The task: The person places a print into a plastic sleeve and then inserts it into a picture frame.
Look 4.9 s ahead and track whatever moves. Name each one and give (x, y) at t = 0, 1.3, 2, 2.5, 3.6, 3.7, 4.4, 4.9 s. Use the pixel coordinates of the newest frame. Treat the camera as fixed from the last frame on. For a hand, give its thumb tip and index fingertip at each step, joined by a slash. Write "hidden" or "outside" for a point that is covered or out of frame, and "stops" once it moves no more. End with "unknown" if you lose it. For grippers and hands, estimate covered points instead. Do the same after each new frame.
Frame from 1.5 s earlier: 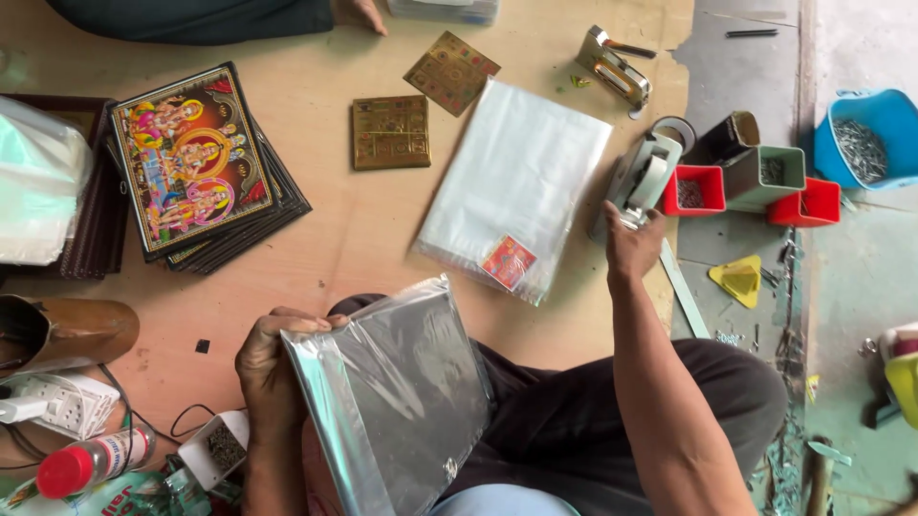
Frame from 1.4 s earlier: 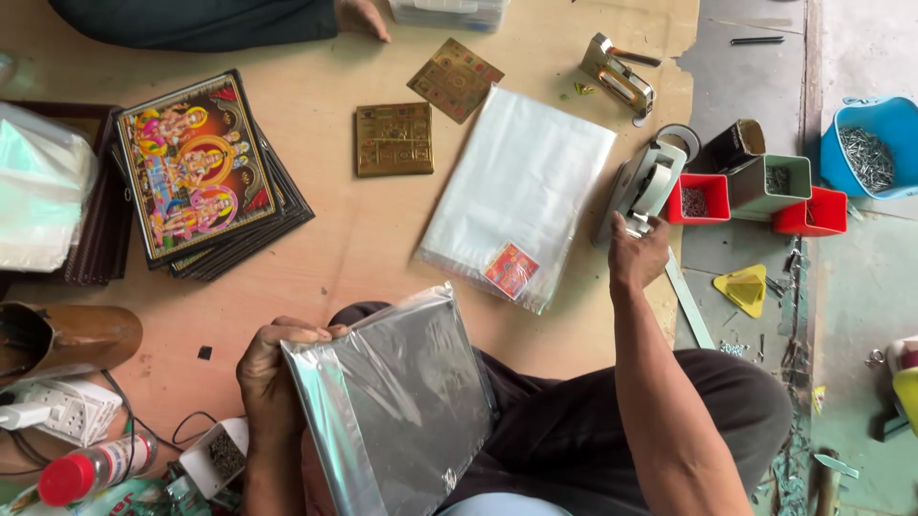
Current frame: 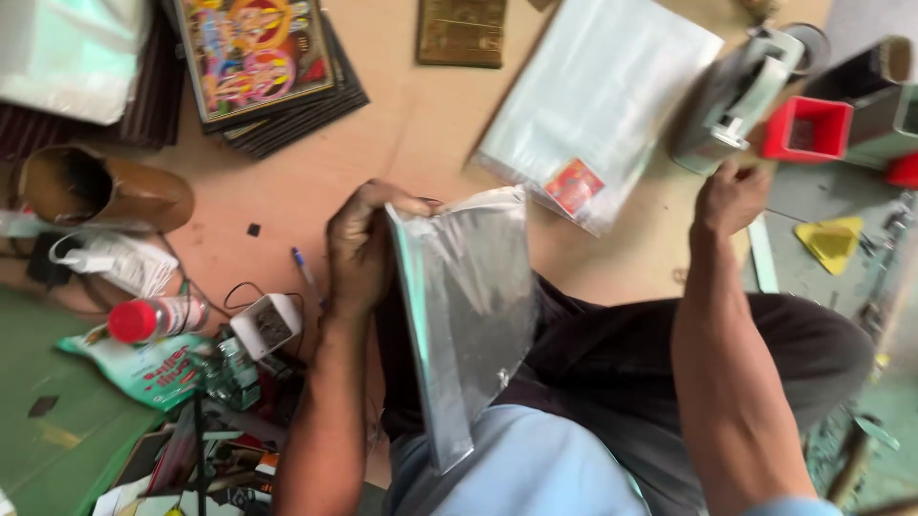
framed deity picture in clear plastic sleeve: (462, 318) (476, 316) (465, 306) (463, 293) (480, 243) (477, 246) (479, 240) (480, 271)
left hand: (395, 199)/(413, 207) (448, 212)/(439, 200) (434, 197)/(425, 186) (437, 180)/(423, 169) (420, 117)/(442, 120) (433, 133)/(446, 128) (469, 137)/(473, 125) (447, 140)/(459, 139)
right hand: (733, 160)/(739, 172) (460, 261)/(491, 276) (551, 215)/(549, 224) (739, 134)/(741, 136) (706, 140)/(705, 148) (627, 168)/(616, 170) (438, 313)/(471, 310) (466, 330)/(495, 294)

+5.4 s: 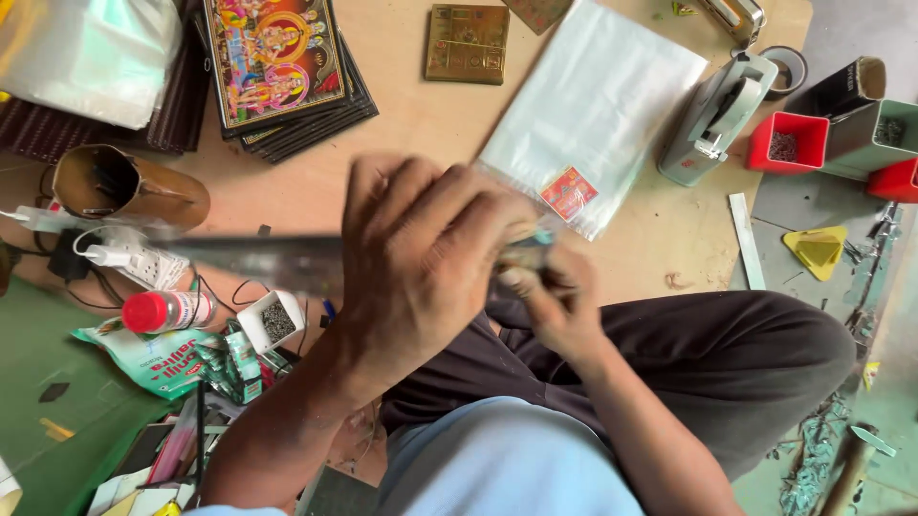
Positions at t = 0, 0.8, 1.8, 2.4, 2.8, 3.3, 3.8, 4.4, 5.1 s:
framed deity picture in clear plastic sleeve: (351, 261) (357, 272) (352, 297) (366, 296) (387, 303) (323, 310) (340, 302) (347, 303) (323, 296)
left hand: (517, 223)/(519, 213) (493, 268)/(482, 259) (501, 283)/(478, 284) (369, 329)/(355, 284) (209, 282)/(206, 279) (366, 303)/(360, 283) (466, 347)/(475, 328) (461, 381)/(463, 362) (445, 375)/(454, 362)
right hand: (509, 271)/(510, 264) (513, 284)/(526, 247) (504, 314)/(515, 291) (518, 329)/(531, 305) (534, 321)/(548, 299) (488, 340)/(499, 317) (496, 370)/(502, 332) (720, 137)/(722, 138) (708, 166)/(719, 174)

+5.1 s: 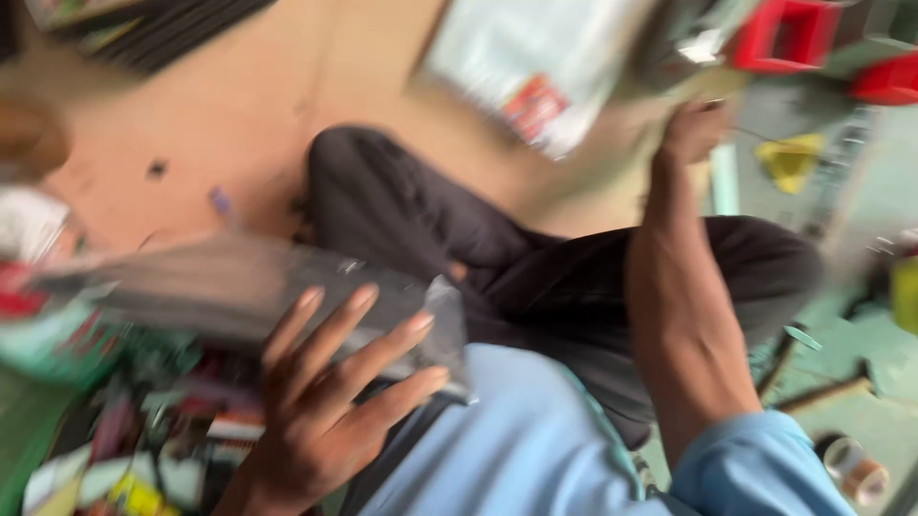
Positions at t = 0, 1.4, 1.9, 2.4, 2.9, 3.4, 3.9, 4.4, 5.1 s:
framed deity picture in clear plastic sleeve: (265, 304) (291, 307) (299, 307) (284, 295) (389, 270) (434, 264) (475, 295) (483, 296) (459, 299)
left hand: (425, 385)/(435, 371) (475, 403)/(476, 391) (473, 405)/(481, 391) (464, 371)/(459, 371) (195, 223)/(205, 194) (264, 158)/(271, 194) (323, 208)/(336, 224) (246, 220)/(226, 190) (304, 319)/(309, 285)
right hand: (706, 91)/(715, 100) (454, 368)/(496, 332) (484, 350)/(491, 334) (467, 390)/(458, 327) (545, 325)/(546, 291) (573, 323)/(574, 294) (442, 272)/(442, 250) (457, 284)/(473, 267) (712, 141)/(690, 128)

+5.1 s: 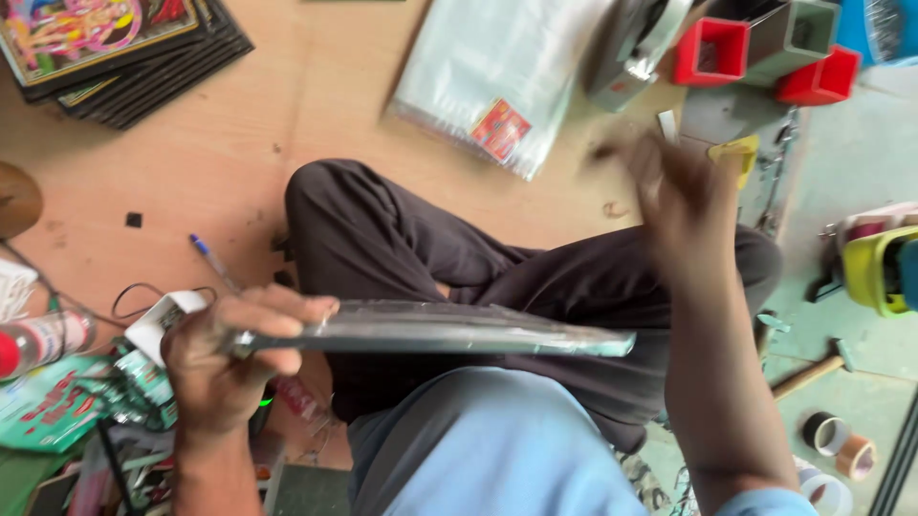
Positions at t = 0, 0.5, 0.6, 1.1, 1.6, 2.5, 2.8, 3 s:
framed deity picture in clear plastic sleeve: (430, 330) (444, 367) (436, 385) (434, 379) (409, 377) (417, 379) (425, 375) (434, 383)
left hand: (284, 365)/(287, 333) (275, 425)/(281, 396) (278, 439)/(279, 410) (261, 418)/(289, 405) (298, 432)/(301, 395) (312, 447)/(313, 408) (310, 448)/(311, 409) (314, 454)/(319, 416)
right hand: (633, 168)/(615, 158) (662, 87)/(657, 88) (658, 96)/(655, 97) (648, 127)/(650, 140) (399, 315)/(408, 323) (366, 406)/(405, 384) (379, 377)/(418, 359) (388, 386)/(423, 344)

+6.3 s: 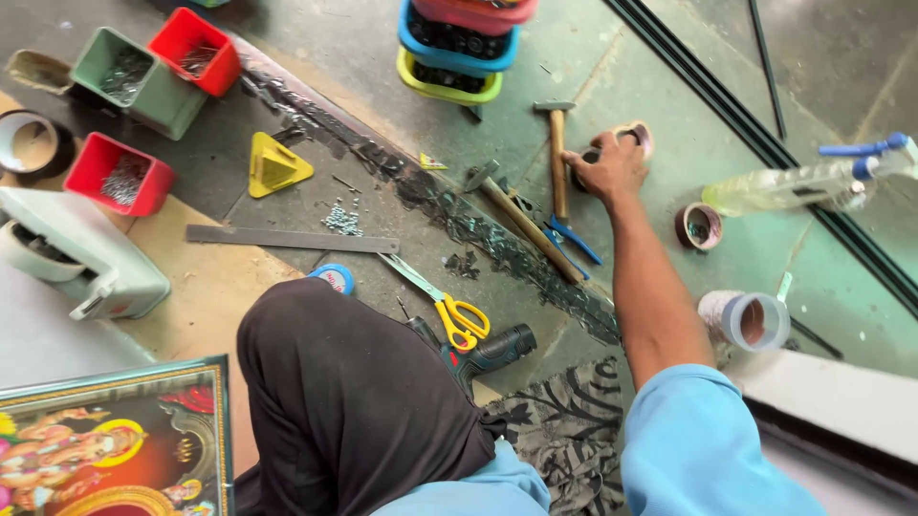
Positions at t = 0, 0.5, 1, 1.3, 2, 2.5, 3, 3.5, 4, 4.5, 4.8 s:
framed deity picture in clear plastic sleeve: hidden hidden (346, 271) (553, 223) (639, 136) (601, 137) stops
small wooden-handled hammer: (556, 158) (630, 179) (733, 249) (733, 249) (733, 249) hidden hidden hidden hidden hidden hidden
black tape roll: (590, 168) (643, 220) (714, 288) (714, 288) hidden hidden hidden hidden hidden hidden hidden
brown tape roll: (633, 140) (692, 206) (753, 270) (753, 270) (753, 270) hidden hidden hidden hidden hidden hidden
tiered rack of colourful bins: (456, 43) (456, 43) (456, 43) (456, 43) (456, 43) (516, 1) (466, 81) (396, 196) (265, 410) stops
right hand: (562, 158)/(595, 145) (609, 201)/(641, 197) (548, 283)/(525, 260) (624, 253)/(610, 241) (677, 181)/(689, 177) (512, 90)/(542, 63) (462, 205)/(457, 197) (309, 388)/(304, 378) (318, 374)/(309, 371) (299, 383)/(294, 383) (350, 294)/(346, 280)

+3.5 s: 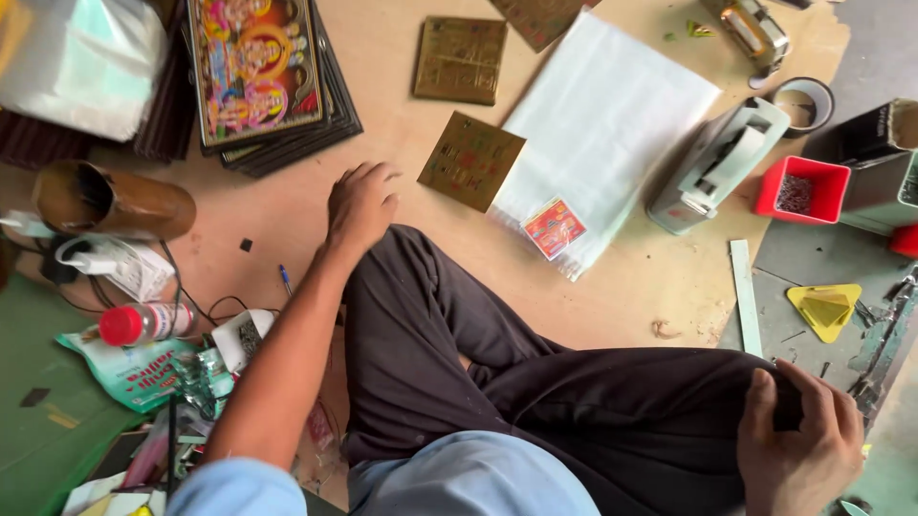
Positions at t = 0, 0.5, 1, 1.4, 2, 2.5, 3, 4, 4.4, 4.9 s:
tiered rack of colourful bins: outside (882, 408) stops
square gold foil yantra print: (470, 161) (464, 155) (446, 138) (291, 202) (176, 327) (203, 293) (187, 302) stops
black-framed colourful deity picture: (255, 60) (255, 60) (255, 60) (255, 60) (255, 60) (255, 60) (255, 60) (257, 90) stops
clear plastic sleeve with red label: (602, 143) (602, 143) (602, 143) (602, 143) (602, 143) (602, 143) (571, 139) (569, 148) stops
left hand: (398, 194)/(397, 168) (427, 194)/(440, 152) (408, 163)/(409, 161) (261, 222)/(254, 225) (172, 359)/(166, 360) (234, 324)/(223, 309) (257, 189)/(240, 174) (216, 149)/(207, 156) (227, 158)/(229, 161) (229, 160)/(237, 165)
right hand: (769, 383)/(781, 380) (770, 384)/(768, 374) (770, 374)/(765, 367) (797, 380)/(803, 372) unknown

